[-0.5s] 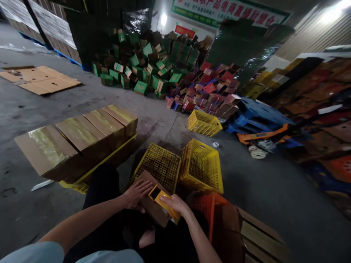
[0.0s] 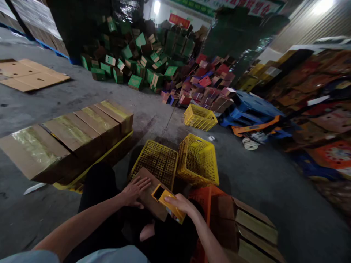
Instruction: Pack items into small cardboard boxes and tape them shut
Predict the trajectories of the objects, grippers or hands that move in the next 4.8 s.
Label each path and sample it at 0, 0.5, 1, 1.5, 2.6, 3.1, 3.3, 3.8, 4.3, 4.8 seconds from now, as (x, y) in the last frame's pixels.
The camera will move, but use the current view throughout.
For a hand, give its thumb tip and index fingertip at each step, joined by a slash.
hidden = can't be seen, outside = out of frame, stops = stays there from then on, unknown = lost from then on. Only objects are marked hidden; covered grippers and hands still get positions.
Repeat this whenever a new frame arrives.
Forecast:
yellow tape dispenser: (168, 203) (168, 205) (172, 208) (172, 209) hidden (168, 212) hidden hidden hidden hidden
left hand: (144, 206)/(151, 183) (148, 212)/(156, 188) (147, 212)/(155, 188) (152, 218)/(161, 193) (150, 219)/(159, 194) (150, 220)/(159, 197) (149, 220)/(158, 197) (148, 219)/(159, 197) (147, 218)/(159, 197) (150, 219)/(160, 196)
right hand: (166, 197)/(168, 207) (165, 199)/(167, 207) (169, 201)/(173, 213) (169, 203)/(172, 213) unknown

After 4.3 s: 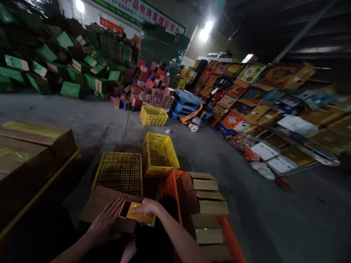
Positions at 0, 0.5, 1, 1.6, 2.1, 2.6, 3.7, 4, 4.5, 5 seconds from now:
yellow tape dispenser: hidden hidden (144, 213) (144, 212) (143, 212) (147, 215) (149, 216) (151, 217) (151, 216) (155, 217)
left hand: (119, 233)/(125, 205) (121, 232)/(125, 202) (119, 233)/(124, 200) (123, 238)/(129, 205) (122, 238)/(128, 203) (122, 238)/(128, 204) (128, 235)/(132, 207) (126, 234)/(133, 207) (131, 238)/(135, 207) (130, 240)/(136, 209)

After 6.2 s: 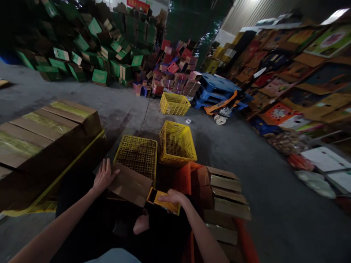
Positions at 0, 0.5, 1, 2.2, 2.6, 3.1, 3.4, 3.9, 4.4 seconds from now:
small brown cardboard box: (130, 186) (127, 184) (123, 183) (124, 186) (124, 184) (134, 193) (116, 193) (109, 192) (113, 189)
yellow tape dispenser: (163, 202) (164, 202) (158, 202) (158, 202) (159, 200) (162, 198) (140, 191) (130, 193) (141, 195)
right hand: (160, 200)/(166, 206) (159, 200)/(164, 204) (154, 200)/(159, 207) (151, 199)/(158, 207) unknown

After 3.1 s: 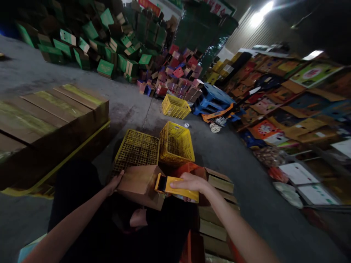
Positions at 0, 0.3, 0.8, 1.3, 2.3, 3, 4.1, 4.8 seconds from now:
small brown cardboard box: (140, 186) (132, 181) (128, 179) (132, 177) (134, 178) (135, 177) (136, 178) (137, 181)
yellow tape dispenser: (177, 188) (158, 181) (150, 181) (159, 184) (164, 191) (164, 194) (169, 198) (169, 201)
left hand: (128, 169)/(128, 177) (127, 167)/(133, 157) (127, 187)/(133, 163) (127, 189)/(135, 164) (133, 207)/(145, 173) (139, 207)/(149, 176) (140, 211)/(153, 179) (140, 210)/(154, 180)
right hand: (171, 184)/(178, 193) (153, 177)/(161, 186) (147, 177)/(154, 188) (155, 181)/(161, 189) (161, 189)/(166, 198) (162, 192)/(165, 200) (169, 197)/(170, 204) (168, 199)/(170, 207)

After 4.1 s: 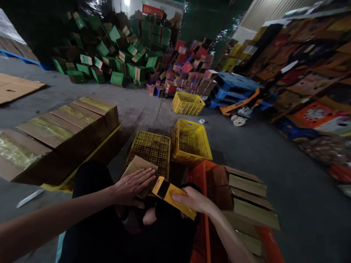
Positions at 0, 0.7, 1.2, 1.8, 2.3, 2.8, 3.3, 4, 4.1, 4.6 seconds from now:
small brown cardboard box: (140, 176) (139, 179) (137, 179) (139, 180) (140, 180) (143, 182) (144, 184) stops
yellow tape dispenser: (174, 197) (175, 201) (166, 198) (157, 178) (143, 170) (150, 175) (150, 180) (155, 185) stops
left hand: (144, 209)/(156, 177) (143, 208)/(156, 178) (129, 168)/(134, 169) unknown
right hand: (173, 196)/(176, 204) (173, 198)/(177, 208) (163, 194)/(167, 204) (155, 172)/(157, 180) (139, 166)/(144, 174) (146, 171)/(150, 179) (146, 176)/(152, 185) (152, 183)/(156, 188) (152, 181)/(155, 188) (149, 183)/(156, 189)

